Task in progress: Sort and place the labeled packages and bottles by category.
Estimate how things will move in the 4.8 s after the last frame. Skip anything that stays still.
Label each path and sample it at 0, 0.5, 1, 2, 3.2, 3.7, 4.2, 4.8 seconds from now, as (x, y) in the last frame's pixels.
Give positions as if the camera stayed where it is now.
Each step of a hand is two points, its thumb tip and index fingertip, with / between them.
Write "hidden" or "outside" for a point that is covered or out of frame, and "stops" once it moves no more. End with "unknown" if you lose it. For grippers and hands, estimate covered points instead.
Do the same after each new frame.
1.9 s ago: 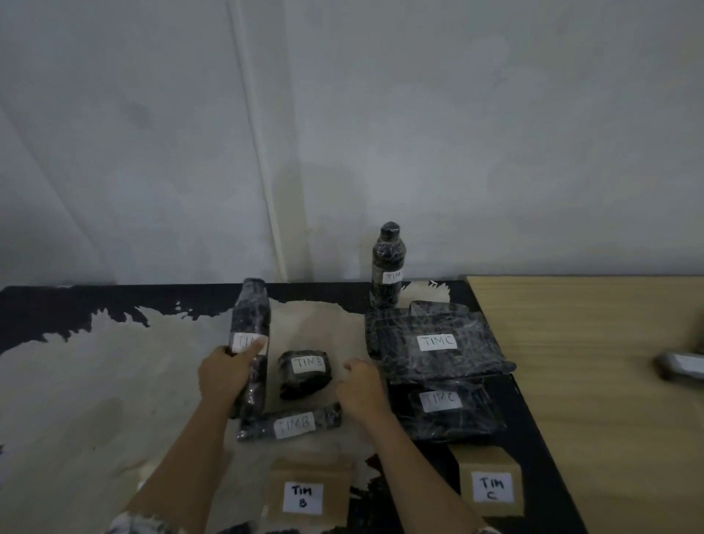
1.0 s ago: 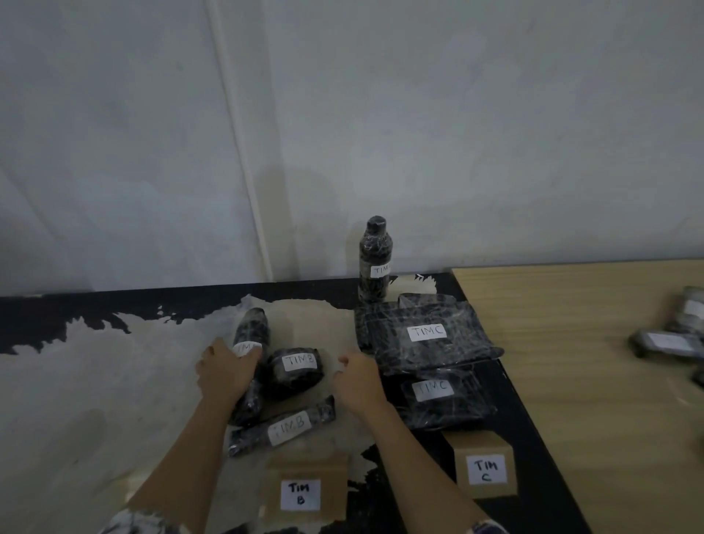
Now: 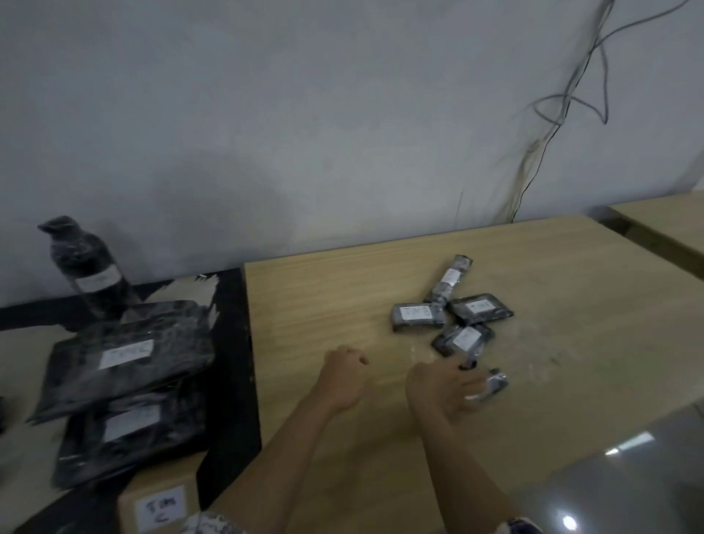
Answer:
shorter gray wrapped tube labeled TIM A: (482, 389) (450, 385) (352, 328) (258, 263) outside outside outside outside
small rectangular package labeled TIM B: (418, 315) (418, 315) (418, 315) (349, 291) outside outside outside outside
left hand: (369, 377)/(367, 359) (425, 392)/(421, 377) (349, 356)/(329, 338) (241, 294)/(218, 293) outside outside outside (310, 322)/(295, 308)
right hand: (432, 368)/(461, 359) (460, 369)/(459, 368) (433, 337)/(441, 327) (352, 292)/(375, 285) outside/(4, 342) (4, 368)/(34, 363) (70, 302)/(78, 279) (421, 341)/(436, 335)

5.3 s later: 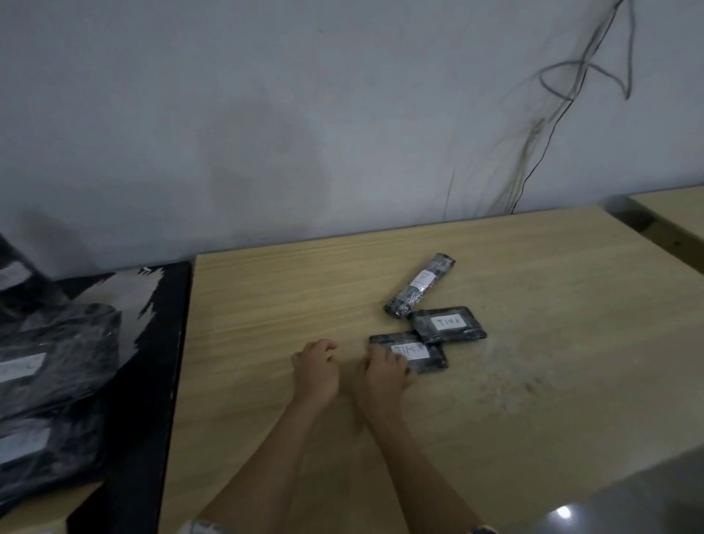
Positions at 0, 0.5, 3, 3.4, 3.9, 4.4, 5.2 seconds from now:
flat black package labeled TIM A: (408, 352) (410, 352) outside outside stops
flat black package labeled TIM A: (448, 325) (448, 323) outside outside outside hidden hidden
longer black wrapped tube labeled TIM A: (420, 284) (420, 284) (420, 284) (420, 284) (420, 284) (420, 284) (369, 275)
left hand: (327, 356)/(333, 343) (404, 361)/(370, 351) outside outside outside (93, 315)/(76, 295) (218, 319)/(223, 307)
right hand: (370, 354)/(371, 343) (433, 323)/(485, 324) outside outside outside (240, 317)/(253, 309) (331, 295)/(345, 294)

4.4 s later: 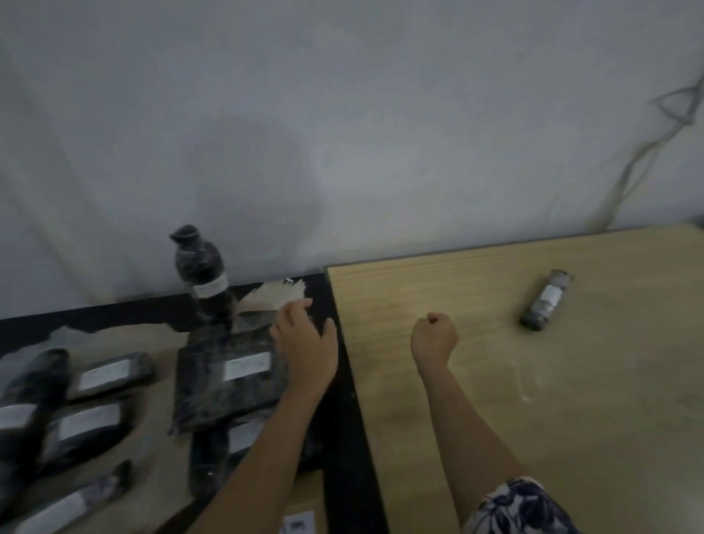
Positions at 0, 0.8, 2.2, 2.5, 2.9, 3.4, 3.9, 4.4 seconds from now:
longer black wrapped tube labeled TIM A: (547, 299) (510, 290) outside outside outside outside stops
left hand: (327, 319)/(309, 302) (407, 327)/(408, 317) outside outside outside outside outside outside
right hand: (427, 326)/(430, 319) (495, 308)/(506, 307) outside outside outside outside outside outside

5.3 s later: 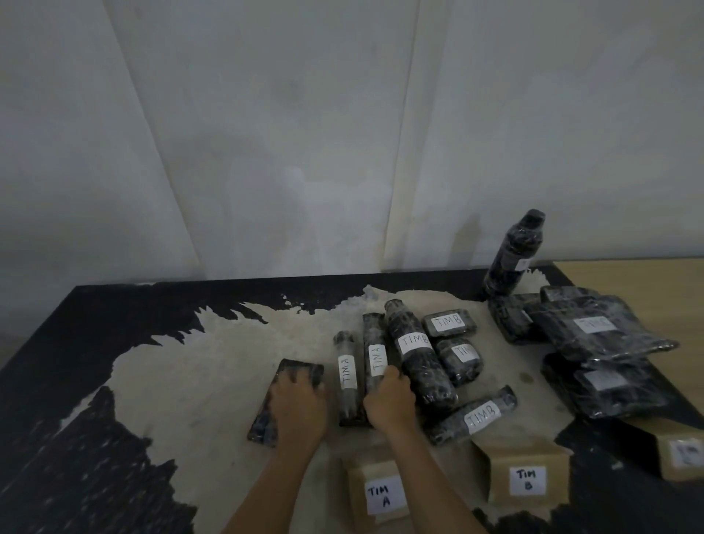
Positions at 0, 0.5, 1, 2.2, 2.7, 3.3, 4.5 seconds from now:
shorter gray wrapped tube labeled TIM A: (348, 377) (350, 371) (330, 327) (333, 281) (327, 283) (305, 260) (326, 282)
longer black wrapped tube labeled TIM A: (376, 363) (375, 368) (351, 335) (348, 293) (338, 290) (331, 274) (329, 268)
left hand: (317, 381)/(301, 373) (350, 387)/(336, 387) (323, 335)/(316, 325) (320, 283)/(318, 283) (312, 279)/(300, 277) (280, 259)/(275, 252) (306, 262)/(298, 269)
right hand: (372, 395)/(389, 370) (367, 397)/(376, 382) (335, 361)/(339, 354) (338, 295)/(341, 276) (340, 296)/(342, 271) (339, 277)/(341, 262) (355, 270)/(374, 265)

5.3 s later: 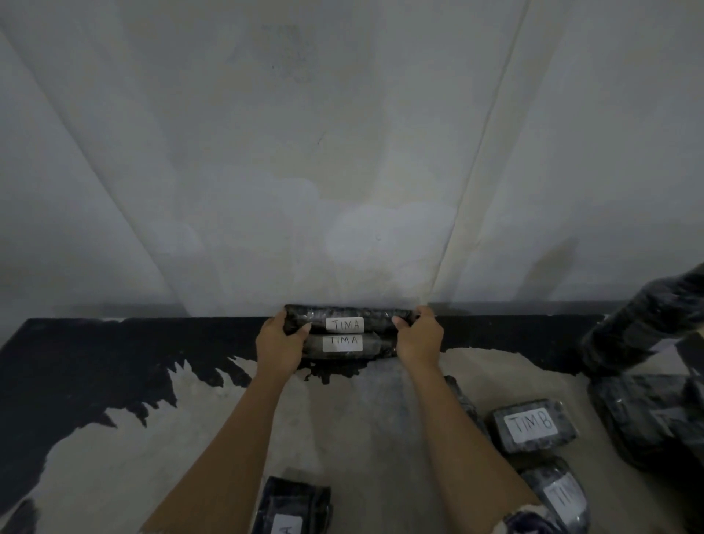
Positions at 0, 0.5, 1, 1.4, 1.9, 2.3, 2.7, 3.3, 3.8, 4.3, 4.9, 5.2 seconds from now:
black wrapped bottle labeled TIM B: (471, 418) (471, 418) (471, 418) (471, 418) (471, 418) (471, 418) (471, 418) (471, 418) (466, 440) (443, 432) (453, 302) (444, 287)
flat black package labeled TIM A: hidden hidden hidden (317, 498) (344, 434) (341, 424) (344, 411) (342, 398) stops
flat black package labeled TIM A: (292, 514) (292, 514) (291, 525) (325, 450) (348, 396) (348, 386) (346, 386) (345, 379) stops
left hand: (306, 323)/(297, 313) (276, 365)/(272, 367) unknown
right hand: (396, 317)/(413, 311) (377, 344)/(386, 325) (282, 523)/(313, 504) (355, 470)/(370, 470) (354, 434)/(391, 408) (350, 419)/(392, 384) (376, 418)/(379, 377) (371, 413)/(382, 370) (447, 479)/(481, 446) (484, 514)/(487, 460) (478, 378)/(491, 342) (468, 349)/(481, 311)

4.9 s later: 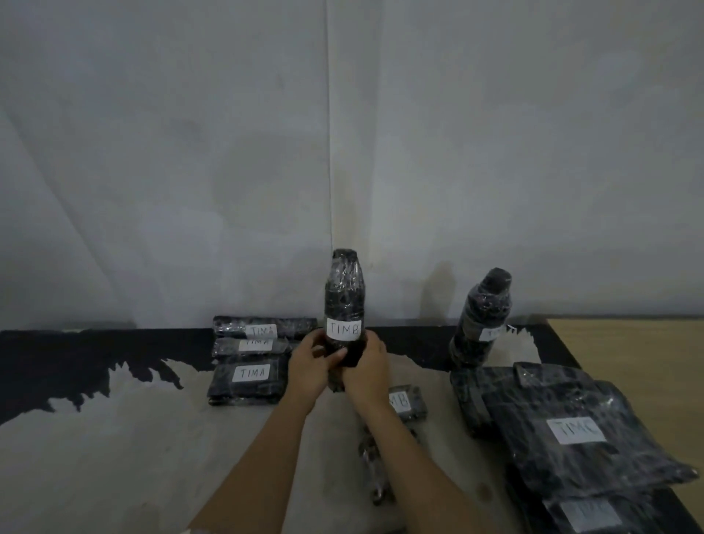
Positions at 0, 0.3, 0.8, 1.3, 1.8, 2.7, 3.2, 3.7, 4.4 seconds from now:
black wrapped bottle labeled TIM B: (345, 310) (345, 299) stops
left hand: (343, 354)/(331, 332) (343, 340)/(330, 318) (342, 333)/(325, 313) (345, 334)/(325, 316) (344, 329)/(337, 311) (337, 335)/(322, 324) (372, 411)/(363, 429) outside/(359, 524) (393, 504)/(370, 422)
right hand: (342, 360)/(357, 334) (345, 343)/(361, 315) (343, 339)/(353, 309) (343, 342)/(367, 310) (335, 338)/(347, 318) (348, 346)/(366, 322) (402, 396)/(409, 389) (426, 482)/(427, 479) (418, 428)/(412, 376)

